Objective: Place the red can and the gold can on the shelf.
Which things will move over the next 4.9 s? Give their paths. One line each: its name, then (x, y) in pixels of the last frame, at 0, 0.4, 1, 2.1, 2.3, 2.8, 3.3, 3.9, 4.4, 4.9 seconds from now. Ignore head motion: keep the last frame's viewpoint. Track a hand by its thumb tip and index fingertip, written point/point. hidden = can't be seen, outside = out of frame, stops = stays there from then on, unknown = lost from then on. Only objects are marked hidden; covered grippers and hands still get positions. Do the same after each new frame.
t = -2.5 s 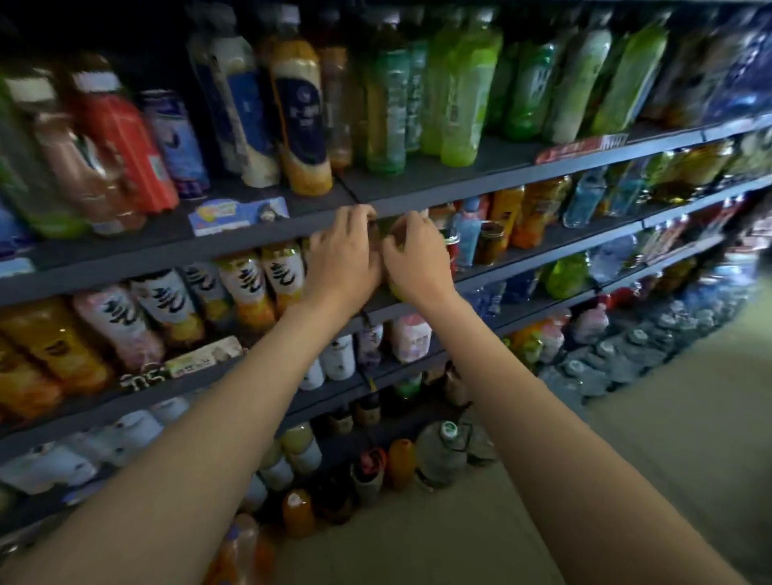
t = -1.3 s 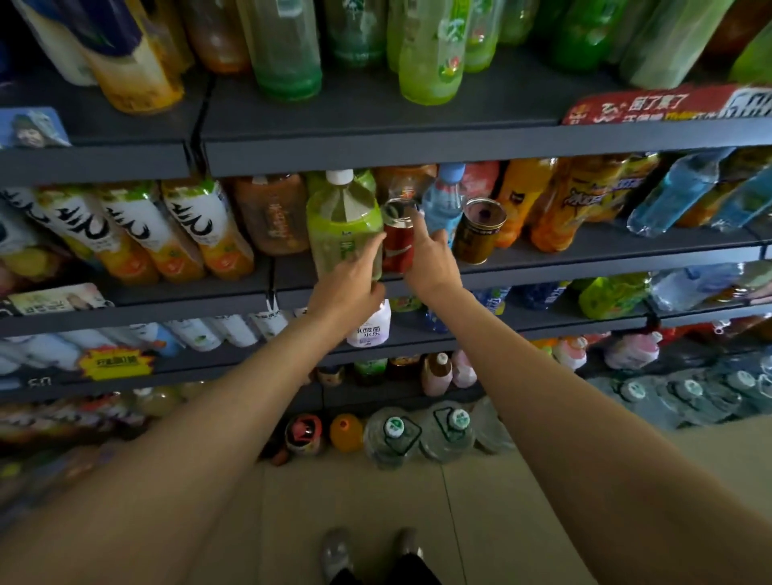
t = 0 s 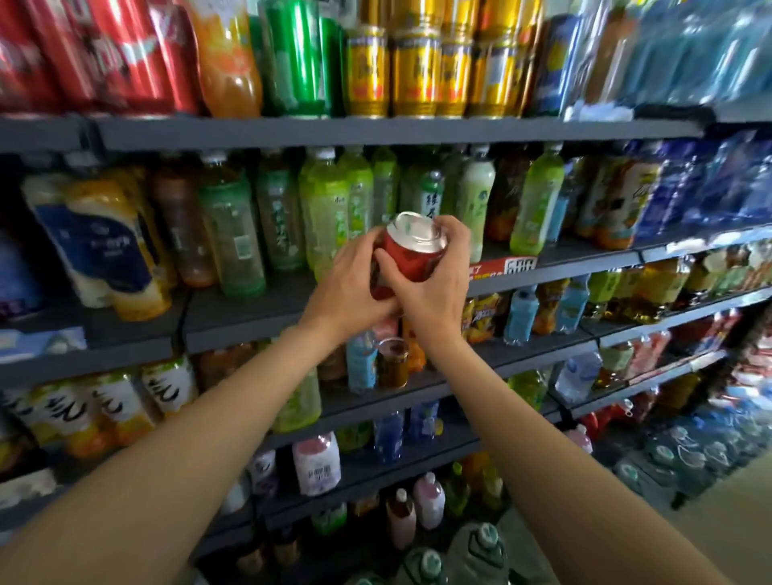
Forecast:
red cola can: (410, 251) (442, 101) (304, 40) (16, 25) (12, 22) (21, 37) stops
gold can: (392, 363) (392, 363) (392, 363) (392, 363) (392, 363) (392, 363) (392, 363) (392, 363) (394, 351) (419, 362)
left hand: (404, 291)/(382, 228) (468, 120)/(420, 83) (319, 33)/(271, 8) (38, 56)/outside (45, 55)/outside (66, 168)/(75, 129) (325, 380)/(337, 349) (371, 387)/(370, 353) (367, 388)/(370, 355) (431, 392)/(403, 349)
right hand: (377, 252)/(428, 219) (463, 116)/(477, 87) (307, 94)/(340, 13) (25, 89)/(55, 25) (33, 82)/(40, 36) (130, 149)/(118, 141) (390, 371)/(395, 361) (402, 376)/(405, 347) (385, 355)/(400, 348) (402, 345)/(435, 339)

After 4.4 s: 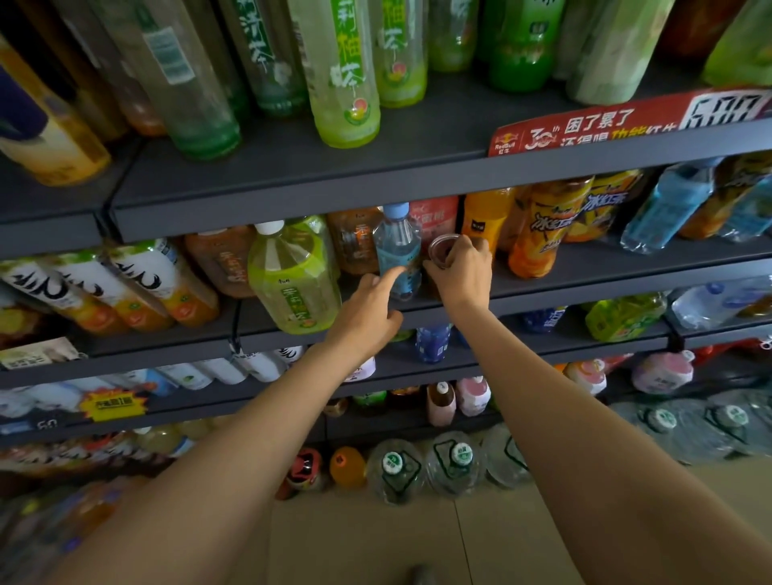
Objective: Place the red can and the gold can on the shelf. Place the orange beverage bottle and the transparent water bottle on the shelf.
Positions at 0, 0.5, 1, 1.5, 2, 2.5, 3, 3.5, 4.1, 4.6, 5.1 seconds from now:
gold can: (443, 253) (468, 289) outside hidden hidden outside outside outside stops
iced tea bottle with yellow cap: (545, 227) (545, 227) (545, 227) (545, 227) (545, 227) (545, 227) (545, 227) (545, 227) (545, 227) (551, 218) (669, 231)
left hand: (393, 306)/(404, 260) (479, 339)/(448, 263) outside unknown
right hand: (429, 258)/(453, 249) (441, 264)/(502, 258) unknown

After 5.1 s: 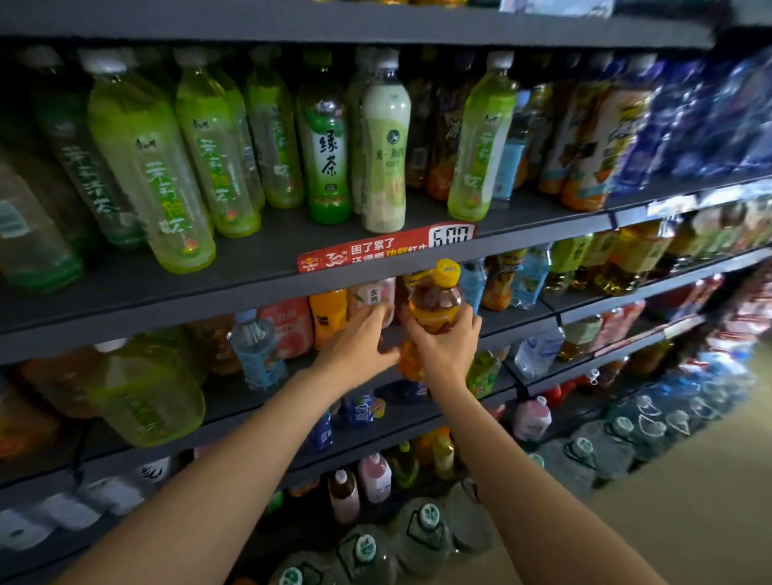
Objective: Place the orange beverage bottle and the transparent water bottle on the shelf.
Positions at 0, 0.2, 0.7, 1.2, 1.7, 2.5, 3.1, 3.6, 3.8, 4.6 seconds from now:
iced tea bottle with yellow cap: (432, 314) (479, 238) (491, 142) (490, 134) (553, 146) (525, 143) (520, 133) stops
clear water bottle with blue label: (511, 154) (511, 154) (511, 154) (511, 154) (511, 154) (511, 154) (511, 154) (512, 145) (525, 149) outside
left hand: (404, 343)/(393, 298) (456, 307)/(441, 253) (502, 187)/(482, 138) (500, 171)/(491, 123) (571, 159)/(558, 131) (555, 166)/(533, 163) (517, 157)/(508, 147) (496, 153)/(482, 136) (507, 179)/(487, 146) outside
right hand: (405, 314)/(443, 305) (446, 229)/(489, 235) (482, 124)/(515, 126) (501, 125)/(531, 110) (571, 135)/(603, 114) (569, 174)/(577, 145) (547, 166)/(541, 135) (514, 139)/(543, 82) (520, 149)/(550, 118) outside

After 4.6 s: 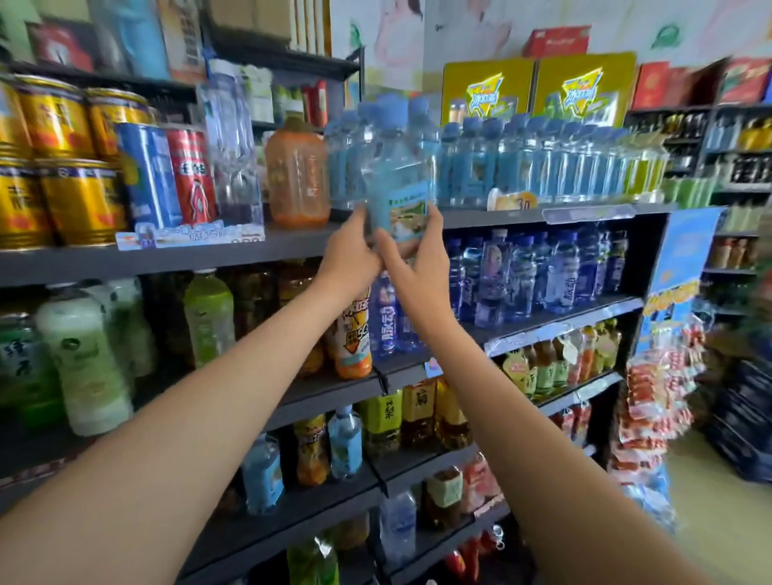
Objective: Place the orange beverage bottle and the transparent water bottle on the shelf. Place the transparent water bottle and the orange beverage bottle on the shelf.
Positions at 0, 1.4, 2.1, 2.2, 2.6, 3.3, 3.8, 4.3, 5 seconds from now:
clear water bottle with blue label: (398, 181) (413, 154) stops
clear water bottle with blue label: (262, 473) (262, 473) (262, 473) (262, 473) (262, 473) (271, 481) (306, 475) (305, 471) (247, 502)
clear water bottle with blue label: (345, 443) (345, 443) (345, 443) (345, 443) (345, 443) (345, 443) (345, 443) (348, 434) (303, 476)
left hand: (407, 243)/(389, 215) (407, 208)/(397, 193) (174, 370)/(178, 348) (175, 389)/(179, 367) (228, 495)/(231, 461) (271, 538)/(245, 490) (318, 505)/(295, 478) (317, 497)/(296, 472) (255, 545)/(236, 496)
right hand: (377, 225)/(413, 199) (438, 186)/(428, 167) (236, 344)/(225, 334) (250, 366)/(239, 358) (270, 471)/(286, 448) (251, 512)/(285, 488) (351, 466)/(369, 445) (337, 452)/(363, 438) (276, 513)/(314, 491)

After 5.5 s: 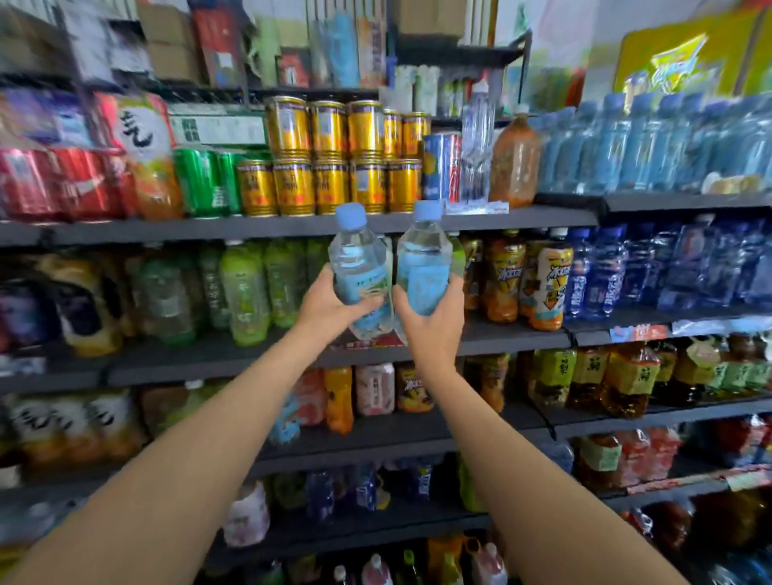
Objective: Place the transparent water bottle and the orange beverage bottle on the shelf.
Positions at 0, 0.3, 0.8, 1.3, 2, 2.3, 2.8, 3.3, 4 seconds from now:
clear water bottle with blue label: (361, 270) (358, 226) (330, 179) (426, 259) (483, 291) stops
clear water bottle with blue label: (423, 265) (415, 222) (390, 177) (517, 230) (604, 206) (609, 180) (731, 121) (695, 126) (689, 143)
left hand: (381, 302)/(355, 269) (379, 243)/(353, 215) (356, 193)/(311, 166) (448, 275)/(415, 247) (496, 303)/(467, 290) (499, 287)/(476, 280) (660, 187)/(664, 152) (681, 181)/(681, 151) (669, 187)/(669, 163)
right hand: (391, 285)/(427, 277) (388, 236)/(419, 231) (367, 201)/(410, 183) (487, 240)/(520, 240) (575, 225)/(598, 218) (578, 200)/(606, 193) (692, 140)/(738, 135) (679, 125)/(702, 122) (678, 137)/(686, 141)

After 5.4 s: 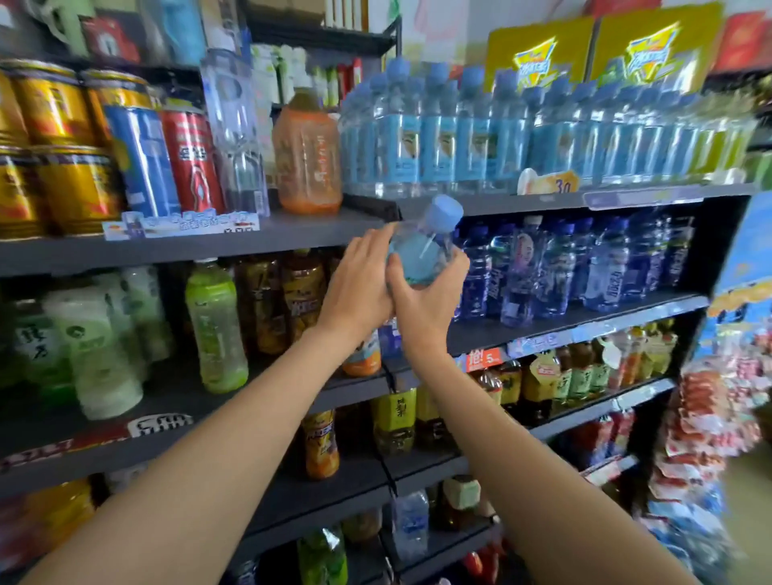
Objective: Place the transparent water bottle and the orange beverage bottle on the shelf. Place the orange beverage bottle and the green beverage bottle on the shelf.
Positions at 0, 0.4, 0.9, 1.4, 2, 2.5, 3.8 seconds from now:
clear water bottle with blue label: (422, 247) (582, 80) (582, 75) (569, 99) (547, 117) (539, 127) (539, 127)
left hand: (393, 260)/(388, 222) (519, 146)/(516, 103) (527, 169)/(522, 147) (516, 184)/(521, 149) (503, 198)/(508, 161) (510, 195)/(509, 168) (256, 162)/(253, 120)
right hand: (386, 251)/(428, 240) (568, 80)/(609, 66) (578, 65)/(608, 56) (562, 88)/(600, 77) (535, 106)/(580, 64) (535, 129)/(534, 107) (285, 159)/(338, 132)

